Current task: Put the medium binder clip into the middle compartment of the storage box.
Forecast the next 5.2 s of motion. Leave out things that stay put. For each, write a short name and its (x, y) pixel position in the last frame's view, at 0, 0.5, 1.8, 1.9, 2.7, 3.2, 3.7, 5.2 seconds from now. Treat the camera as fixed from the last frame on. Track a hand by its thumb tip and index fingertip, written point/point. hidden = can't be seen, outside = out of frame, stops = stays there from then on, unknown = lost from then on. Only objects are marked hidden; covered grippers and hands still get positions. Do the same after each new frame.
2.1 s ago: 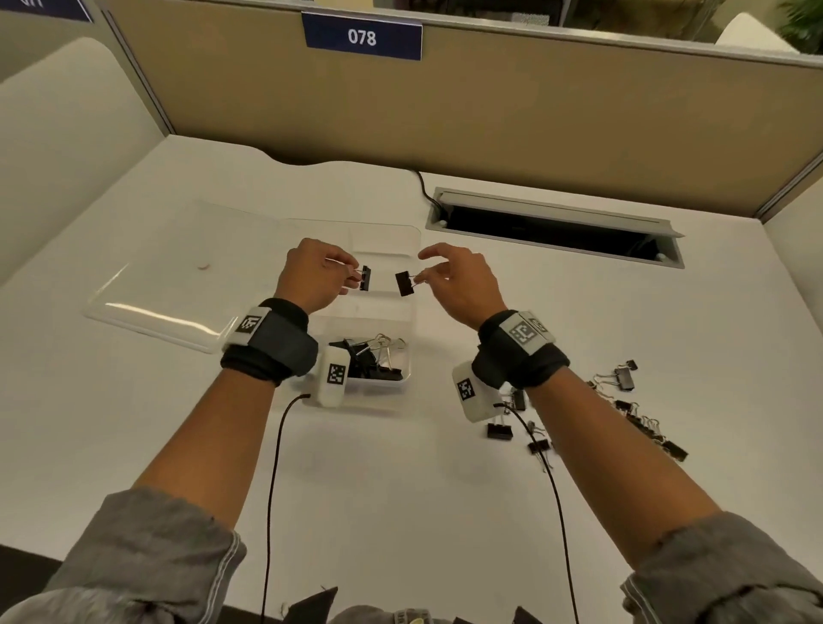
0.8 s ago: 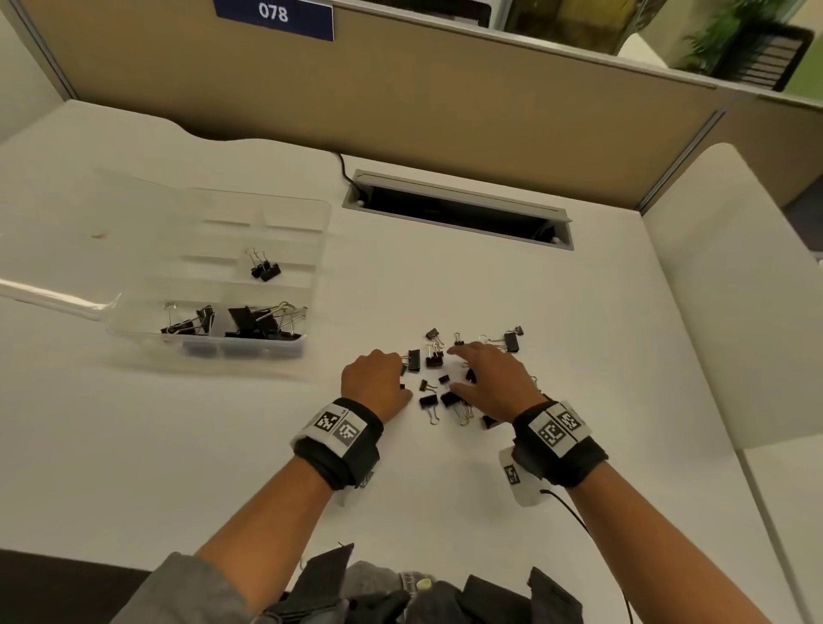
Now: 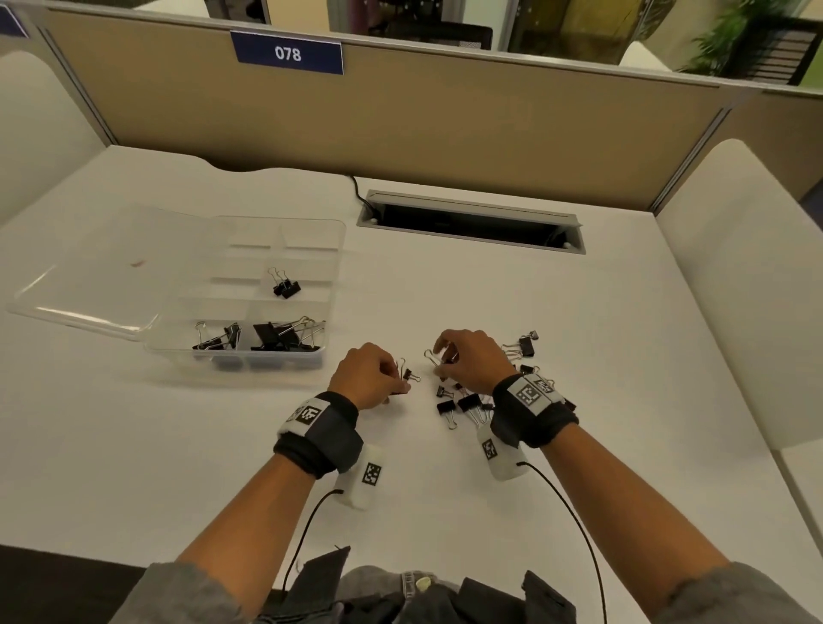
medium black binder clip: (400, 385) (387, 349) (290, 287) stops
medium black binder clip: (447, 355) (422, 343) (317, 300) stops
medium black binder clip: hidden hidden hidden hidden (469, 401) hidden hidden (400, 324)
left hand: (410, 386)/(397, 386) (373, 322)/(384, 344) (280, 267)/(275, 260) (283, 261)/(279, 256) (457, 416)/(460, 384) (492, 414)/(476, 396) (471, 403)/(465, 385) (382, 307)/(382, 312)
right hand: (435, 367)/(434, 351) (421, 327)/(415, 311) (330, 255)/(333, 258) (345, 262)/(347, 265) (514, 412)/(511, 376) (493, 380)/(490, 362) (483, 379)/(479, 360) (438, 299)/(435, 304)

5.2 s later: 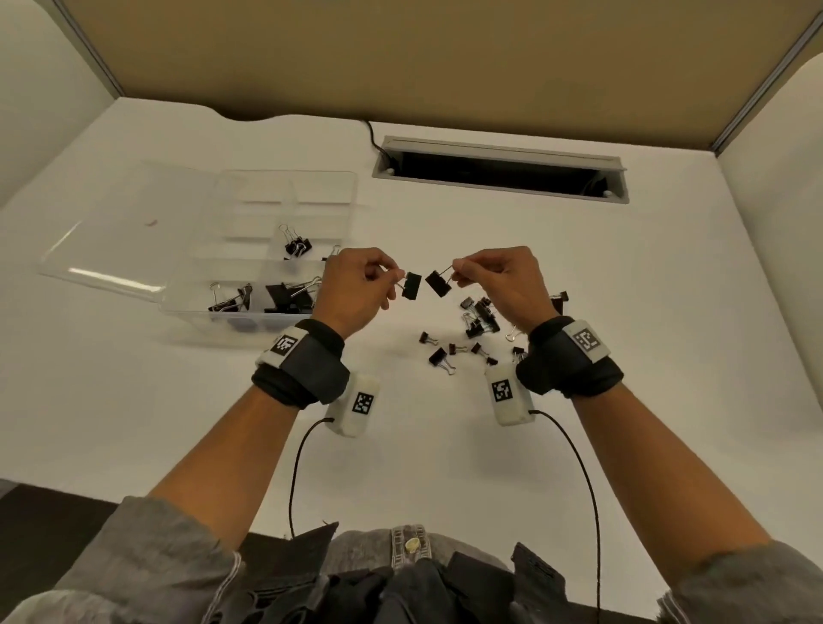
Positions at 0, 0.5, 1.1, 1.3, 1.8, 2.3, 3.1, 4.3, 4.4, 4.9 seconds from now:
medium black binder clip: (411, 286) (300, 234) hidden hidden hidden hidden hidden hidden hidden hidden
medium black binder clip: (438, 283) (343, 242) (333, 253) (333, 253) (333, 253) (333, 253) (333, 253) (333, 253) (333, 253) hidden
medium black binder clip: hidden hidden hidden hidden hidden hidden hidden (473, 333) (464, 321) (312, 240)
medium black binder clip: (557, 305) (557, 305) (557, 305) (557, 305) (557, 305) (557, 305) (557, 305) (537, 313) (517, 304) (366, 253)
left hand: (392, 267)/(392, 272) (280, 213)/(292, 223) (304, 220)/(305, 219) (377, 254)/(374, 253) (541, 380)/(522, 364) (534, 370)/(514, 366) (498, 359)/(486, 353) (468, 309)/(464, 311) (451, 295)/(448, 296) (304, 212)/(299, 224)
right hand: (454, 258)/(451, 263) (343, 213)/(349, 213) (390, 232)/(390, 226) (450, 268)/(450, 263) (562, 382)/(558, 346) (575, 374)/(572, 354) (573, 328)/(571, 310) (539, 287)/(531, 285) (524, 274)/(516, 279) (379, 221)/(381, 223)

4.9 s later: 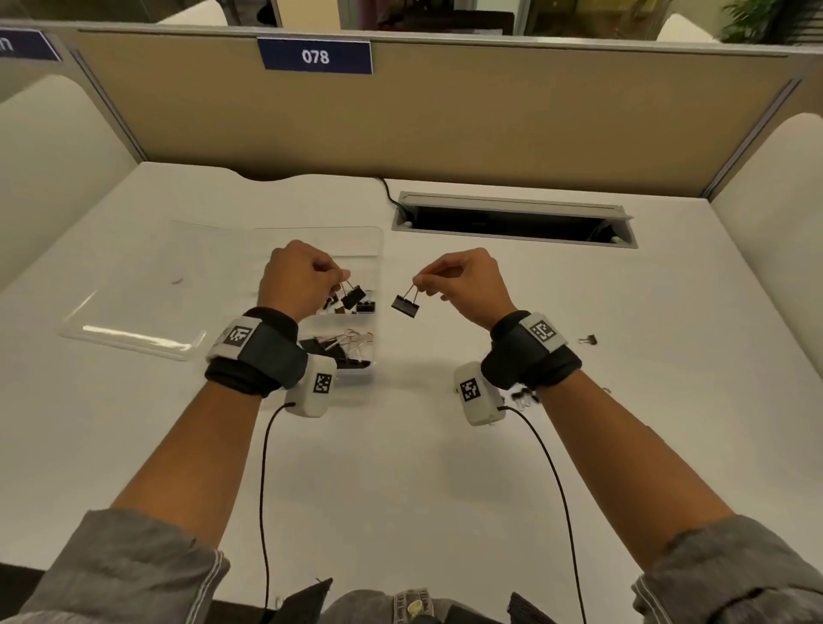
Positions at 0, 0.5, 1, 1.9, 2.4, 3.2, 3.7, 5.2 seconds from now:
medium black binder clip: (405, 306) (359, 301) hidden hidden hidden hidden hidden hidden
medium black binder clip: hidden hidden hidden hidden hidden (587, 372) (587, 374) (630, 364)
left hand: (347, 270)/(341, 281) (313, 270)/(308, 265) (365, 292)/(361, 289) (589, 405)/(572, 388) (551, 391)/(544, 370) (528, 364)/(524, 361) (547, 361)/(519, 355) (532, 374)/(526, 365)
right hand: (420, 276)/(420, 278) (363, 257)/(373, 255) (467, 312)/(471, 308) (620, 432)/(613, 411) (589, 406)/(594, 386) (591, 384)/(593, 379) (602, 378)/(589, 363) (636, 350)/(624, 348)

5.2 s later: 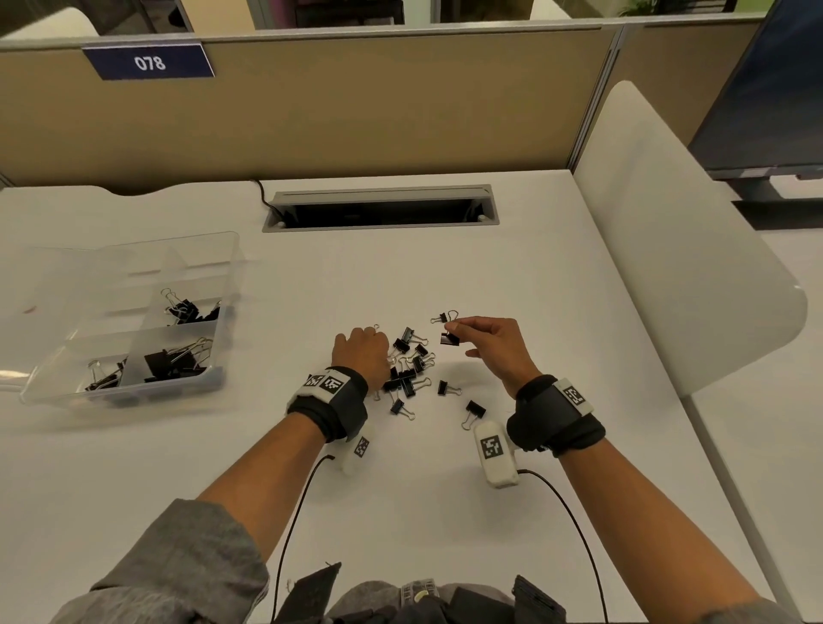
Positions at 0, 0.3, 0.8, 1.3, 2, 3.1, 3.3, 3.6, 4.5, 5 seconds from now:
medium black binder clip: hidden (382, 348) (294, 325) (141, 311) (152, 304) (144, 302) (129, 297) (119, 297) (158, 304) (153, 308)
medium black binder clip: (450, 338) (442, 328) (334, 310) (208, 303) (212, 297) (189, 293) (192, 294) (192, 297) (189, 293) (201, 296)
left hand: (381, 358)/(380, 350) (380, 332)/(376, 333) (280, 297)/(277, 304) (121, 287)/(123, 295) (141, 287)/(136, 292) (132, 285)/(128, 289) (115, 280)/(110, 284) (103, 280)/(100, 283) (146, 287)/(148, 289) (134, 280)/(146, 277)
right hand: (452, 324)/(446, 323) (445, 316)/(445, 303) (349, 287)/(350, 285) (226, 286)/(232, 285) (231, 278)/(227, 275) (204, 276)/(209, 270) (207, 275)/(212, 269) (205, 277)/(208, 270) (199, 271)/(203, 263) (212, 273)/(211, 267)

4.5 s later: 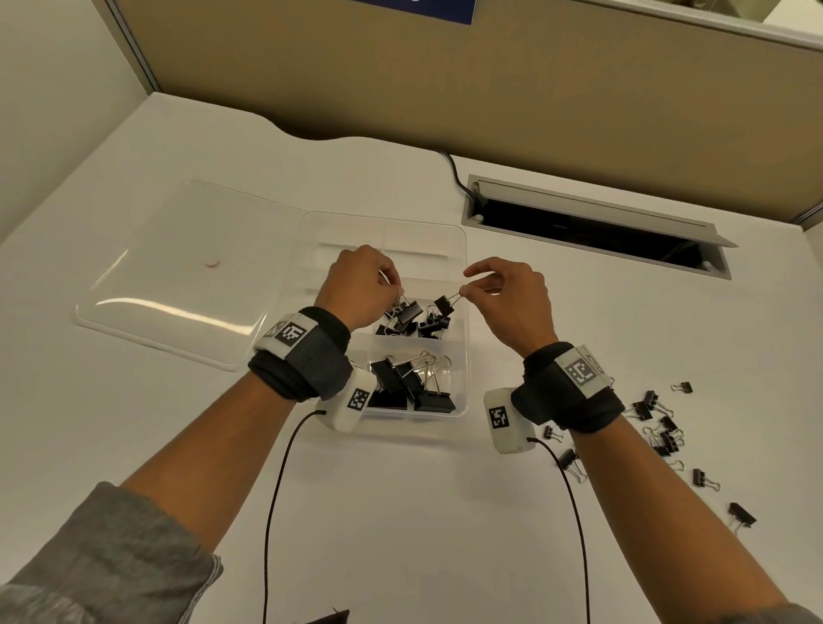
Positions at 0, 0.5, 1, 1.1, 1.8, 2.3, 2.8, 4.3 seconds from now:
medium black binder clip: hidden hidden hidden hidden hidden hidden (379, 304) (413, 288)
left hand: (401, 290)/(400, 292) (385, 277)/(392, 274) (374, 282)/(378, 284) (374, 284)/(378, 287) (407, 324)/(397, 309) (364, 302)/(348, 293) (345, 311)/(333, 299) (412, 312)/(416, 274)
right hand: (464, 284)/(465, 275) (465, 285)/(462, 277) (459, 294)/(456, 283) (461, 300)/(458, 289) (464, 322)/(456, 302) (431, 329)/(425, 315) (374, 313)/(374, 298) (414, 305)/(407, 297)

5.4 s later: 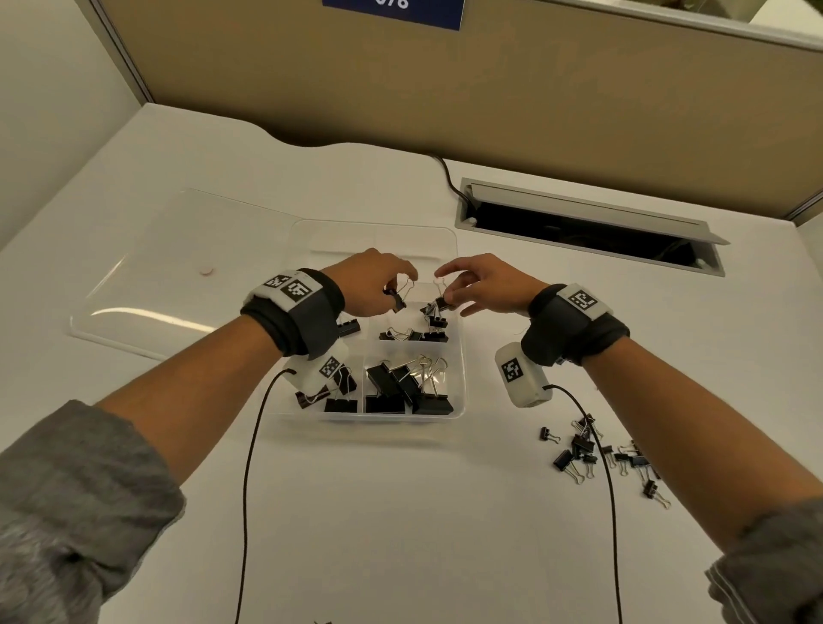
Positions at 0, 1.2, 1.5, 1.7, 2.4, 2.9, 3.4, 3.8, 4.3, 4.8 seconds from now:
medium black binder clip: hidden hidden hidden hidden hidden (390, 312) (402, 307) (354, 289) (340, 304) hidden
medium black binder clip: hidden hidden hidden hidden (433, 310) (439, 299) (452, 298) (407, 293) hidden hidden
left hand: (396, 302)/(415, 279) (387, 310)/(393, 291) (409, 335)/(398, 329) (404, 336)/(386, 332) (391, 329)/(392, 325) (398, 314)/(400, 302) (401, 296)/(417, 291) (353, 288)/(348, 282) (330, 279)/(326, 275) (362, 332)/(362, 317)
right hand: (448, 297)/(438, 278) (425, 322)/(413, 313) (416, 338)/(420, 322) (409, 336)/(431, 330) (437, 298)/(431, 298) (450, 295)/(440, 291) (451, 285)/(457, 282) (408, 282)/(408, 266) (391, 281)/(378, 283) (408, 328)/(411, 313)

